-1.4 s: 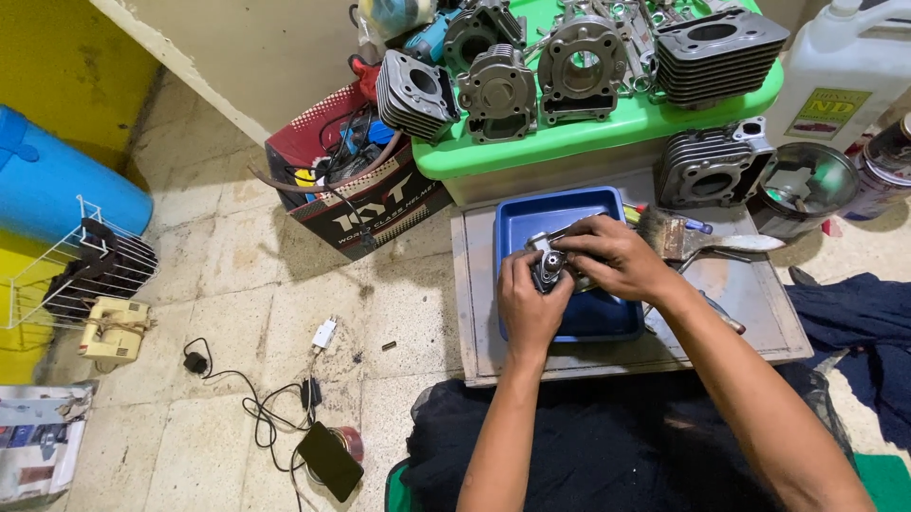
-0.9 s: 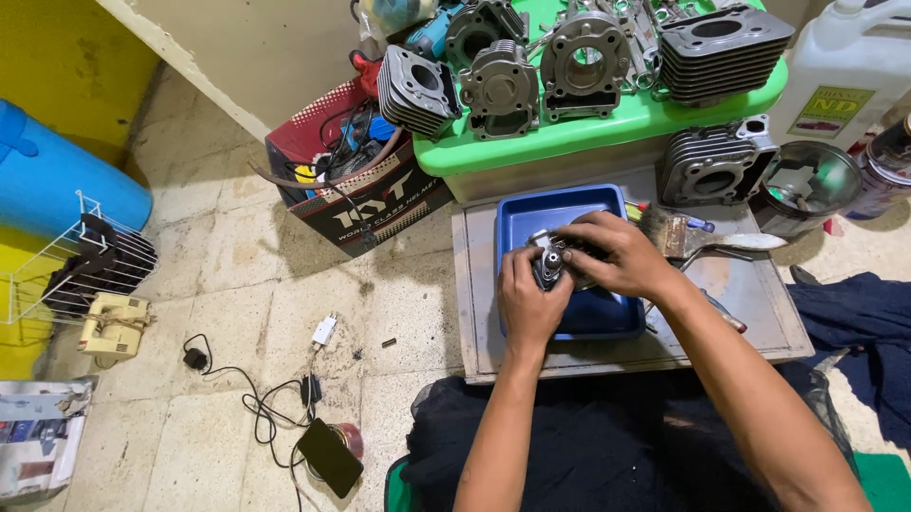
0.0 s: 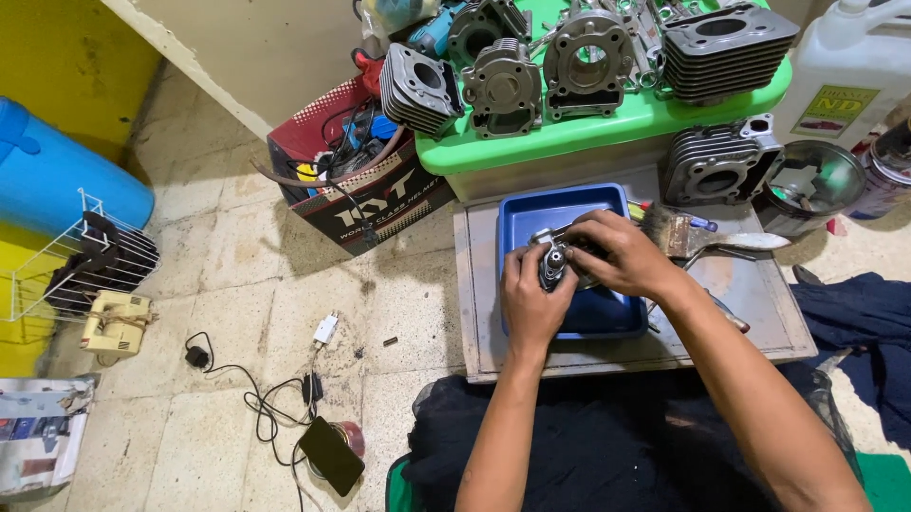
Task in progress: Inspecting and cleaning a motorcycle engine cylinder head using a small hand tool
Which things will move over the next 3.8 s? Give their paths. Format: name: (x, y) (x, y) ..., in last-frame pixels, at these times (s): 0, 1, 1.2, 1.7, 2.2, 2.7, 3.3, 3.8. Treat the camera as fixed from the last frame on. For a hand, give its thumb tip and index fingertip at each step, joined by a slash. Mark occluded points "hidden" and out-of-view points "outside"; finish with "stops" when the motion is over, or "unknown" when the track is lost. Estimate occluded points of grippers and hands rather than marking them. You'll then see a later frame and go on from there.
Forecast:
left hand: (566, 271)/(548, 247) (566, 271)/(548, 246) (567, 270)/(549, 246) (566, 269)/(548, 246) (562, 274)/(547, 264) (556, 272)/(547, 270) (553, 272)/(545, 265) (570, 271)/(541, 246)

